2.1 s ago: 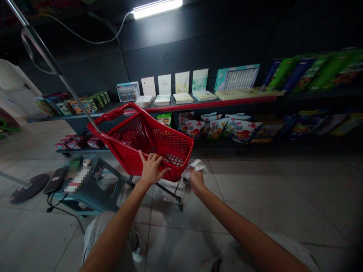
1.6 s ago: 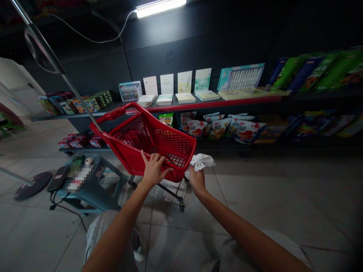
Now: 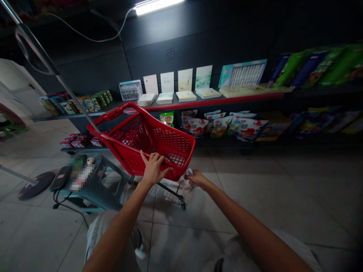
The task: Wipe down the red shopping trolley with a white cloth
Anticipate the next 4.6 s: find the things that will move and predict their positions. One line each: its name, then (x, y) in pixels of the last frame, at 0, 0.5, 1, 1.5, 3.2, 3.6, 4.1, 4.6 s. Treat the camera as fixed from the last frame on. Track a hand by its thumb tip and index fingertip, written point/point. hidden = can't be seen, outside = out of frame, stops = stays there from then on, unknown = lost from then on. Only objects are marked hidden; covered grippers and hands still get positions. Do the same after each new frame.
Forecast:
red shopping trolley: (149, 146) (151, 149) (153, 149) (157, 154) (167, 162) (167, 165) (172, 165) (172, 162)
white cloth: (186, 184) (205, 141) (206, 142) (207, 142) (184, 160) (167, 135) (156, 140) (162, 141)
left hand: (169, 166)/(166, 162) (172, 171)/(168, 168) (167, 172)/(165, 173) (156, 170)/(154, 179) (146, 151)/(139, 137) (148, 151)/(140, 138) (148, 157)/(141, 143) (149, 157)/(142, 143)
right hand: (186, 177)/(185, 176) (199, 152)/(199, 147) unknown

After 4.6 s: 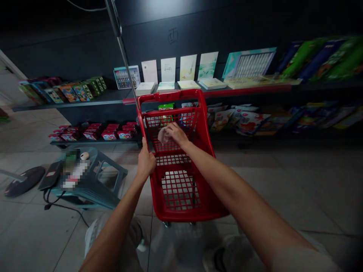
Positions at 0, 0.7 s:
white cloth: (164, 134) (177, 152)
right hand: (169, 134)/(164, 132) (182, 150)/(179, 146)

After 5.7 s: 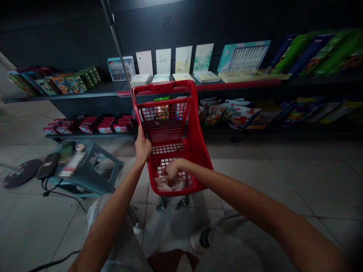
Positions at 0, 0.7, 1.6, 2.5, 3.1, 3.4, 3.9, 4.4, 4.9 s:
red shopping trolley: (170, 144) (169, 142) (168, 142) (169, 139) (167, 140) (166, 140) (170, 138) (175, 136) (177, 135)
white cloth: (169, 183) (167, 179) (156, 179) (166, 168) (173, 160) (176, 140) (196, 111) (188, 124) (219, 103)
left hand: (147, 139)/(139, 124) (147, 139)/(140, 123) (145, 138)/(138, 124) (174, 167)/(170, 173) (166, 169)/(159, 180) (159, 165)/(151, 177) (138, 149)/(136, 160) (163, 160)/(156, 164) (153, 156)/(147, 161)
right hand: (172, 187)/(169, 185) (171, 181)/(168, 181) (164, 186)/(162, 189) (170, 186)/(173, 179) (176, 163)/(174, 159) (179, 141)/(180, 139) (197, 112)/(201, 113) (193, 126)/(192, 124) (227, 113)/(222, 104)

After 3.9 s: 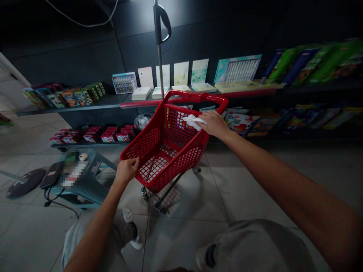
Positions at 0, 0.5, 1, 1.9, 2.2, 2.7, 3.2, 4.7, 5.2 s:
red shopping trolley: (169, 147) (174, 145) (176, 144) (179, 137) stops
white cloth: (193, 121) (186, 134) (214, 114) (180, 149) (156, 164) (219, 139) (169, 160) (183, 162) (151, 175)
left hand: (138, 158)/(137, 169) (162, 169)/(156, 173) (153, 164)/(147, 169) (155, 153)/(150, 165) (155, 153)/(151, 163) (157, 154)/(152, 163) (160, 153)/(156, 162) (154, 152)/(148, 160) (155, 153)/(149, 161)
right hand: (195, 122)/(199, 123) (191, 135)/(190, 133) (222, 123)/(218, 114) (175, 152)/(180, 143) (156, 171)/(150, 167) (211, 145)/(219, 138) (162, 164)/(163, 161) (176, 158)/(176, 159) (145, 176)/(147, 173)

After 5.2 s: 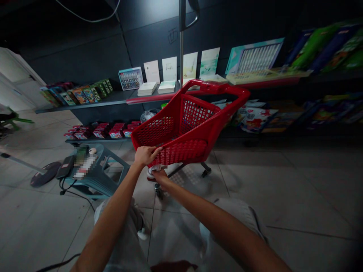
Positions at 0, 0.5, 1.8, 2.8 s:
red shopping trolley: (184, 130) (182, 130) (175, 133) (175, 135)
white cloth: (156, 170) (214, 145) (198, 171) (223, 135)
left hand: (160, 148)/(154, 156) (155, 149)/(146, 157) (159, 142)/(156, 144) (156, 140)/(153, 145)
right hand: (151, 170)/(152, 168) (211, 138)/(213, 139) (190, 160)/(190, 163) (217, 138)/(222, 133)

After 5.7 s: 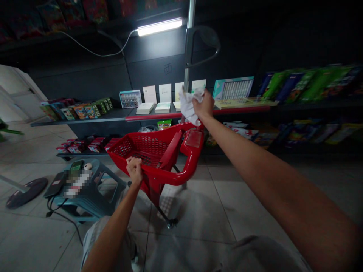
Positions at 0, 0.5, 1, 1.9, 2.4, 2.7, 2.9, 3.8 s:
white cloth: hidden (184, 109) (191, 118) (183, 152) (196, 134) (187, 151) (175, 159) (174, 145)
left hand: (140, 159)/(139, 169) (140, 159)/(138, 169) (139, 157)/(141, 167) (142, 154)/(141, 164) (140, 153)/(141, 161) (137, 152)/(143, 158) (136, 151)/(140, 148) (155, 156)/(154, 150)

